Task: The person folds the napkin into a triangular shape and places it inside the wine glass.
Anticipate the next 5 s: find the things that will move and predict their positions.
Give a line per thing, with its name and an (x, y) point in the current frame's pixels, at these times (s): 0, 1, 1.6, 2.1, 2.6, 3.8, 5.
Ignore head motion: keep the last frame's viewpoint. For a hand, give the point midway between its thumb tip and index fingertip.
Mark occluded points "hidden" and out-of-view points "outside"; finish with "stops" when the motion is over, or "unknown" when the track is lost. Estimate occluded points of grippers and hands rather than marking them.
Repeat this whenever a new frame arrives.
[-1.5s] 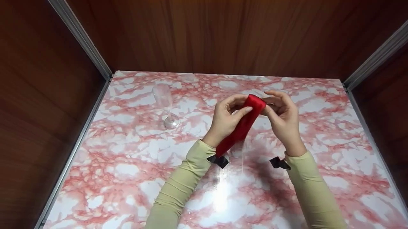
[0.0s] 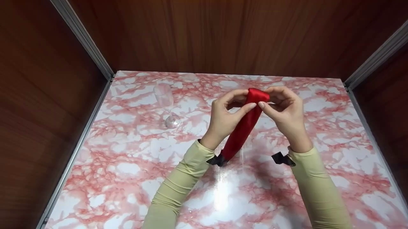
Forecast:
left hand: (255, 97) (255, 99) (254, 96) (251, 95) (255, 96) (248, 93) (250, 106)
right hand: (265, 96) (265, 100) (256, 107) (254, 113) (248, 109) (247, 119) (255, 95)

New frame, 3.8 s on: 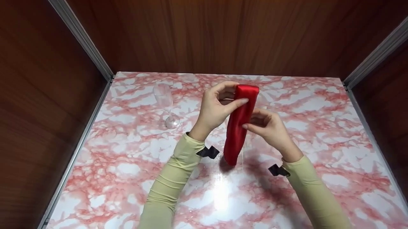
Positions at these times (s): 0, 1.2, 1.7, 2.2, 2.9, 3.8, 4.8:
red satin napkin: (239, 122) (243, 121) (243, 117) (243, 115) (246, 116) (242, 120) (244, 114)
left hand: (247, 92) (249, 105) (242, 115) (240, 110) (242, 113) (243, 108) (238, 103)
right hand: (246, 119) (254, 94) (257, 93) (258, 95) (259, 97) (254, 103) (255, 105)

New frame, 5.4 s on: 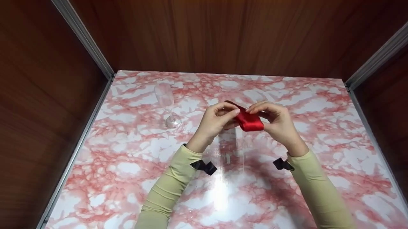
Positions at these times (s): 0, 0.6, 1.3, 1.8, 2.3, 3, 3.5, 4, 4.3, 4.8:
red satin napkin: (247, 118) (245, 119) (238, 114) (239, 113) (243, 115) (247, 111) (246, 107) (245, 108) (245, 106) (248, 105)
left hand: (242, 109) (242, 111) (238, 110) (238, 110) (242, 116) (245, 117) (240, 106) (241, 105) stops
right hand: (253, 116) (255, 113) (255, 113) (256, 108) (257, 105) (256, 106) (256, 107) stops

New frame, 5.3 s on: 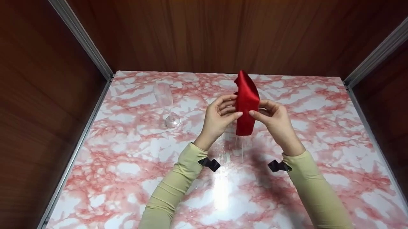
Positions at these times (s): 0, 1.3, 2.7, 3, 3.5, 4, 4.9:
left hand: (242, 103) (207, 116) (184, 123) (181, 122) (177, 119) (176, 115) (174, 110)

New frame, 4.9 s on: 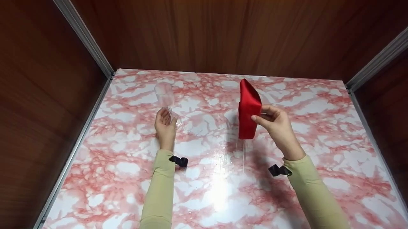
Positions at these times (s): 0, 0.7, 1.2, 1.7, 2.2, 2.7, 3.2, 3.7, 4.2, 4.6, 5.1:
red satin napkin: (249, 109) (248, 109) (249, 109) (250, 109) (250, 109) (253, 107) (255, 106) (256, 107) (259, 107) stops
clear wine glass: (168, 104) (168, 103) (169, 104) (170, 104) (177, 107) (197, 113) (215, 118) (230, 122) (238, 125) stops
left hand: (175, 110) (174, 109) (175, 109) (175, 109) (182, 112) (200, 117) (216, 122) (231, 127) (238, 129) stops
right hand: (256, 112) (255, 112) (256, 111) (256, 111) (256, 111) (260, 110) (261, 109) (262, 109) (265, 109) stops

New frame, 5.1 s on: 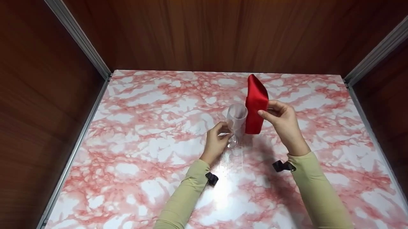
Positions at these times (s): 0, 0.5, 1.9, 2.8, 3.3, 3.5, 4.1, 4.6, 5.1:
red satin napkin: (256, 104) (257, 103) (264, 85) (260, 68) (252, 68) (249, 70) (246, 74) (246, 78) (245, 82)
left hand: (235, 128) (236, 128) (228, 91) (248, 81) (245, 80) (243, 80) (239, 84) (241, 88) (239, 91)
right hand: (263, 107) (263, 105) (272, 85) (268, 71) (261, 72) (259, 73) (252, 82) (253, 86) (252, 89)

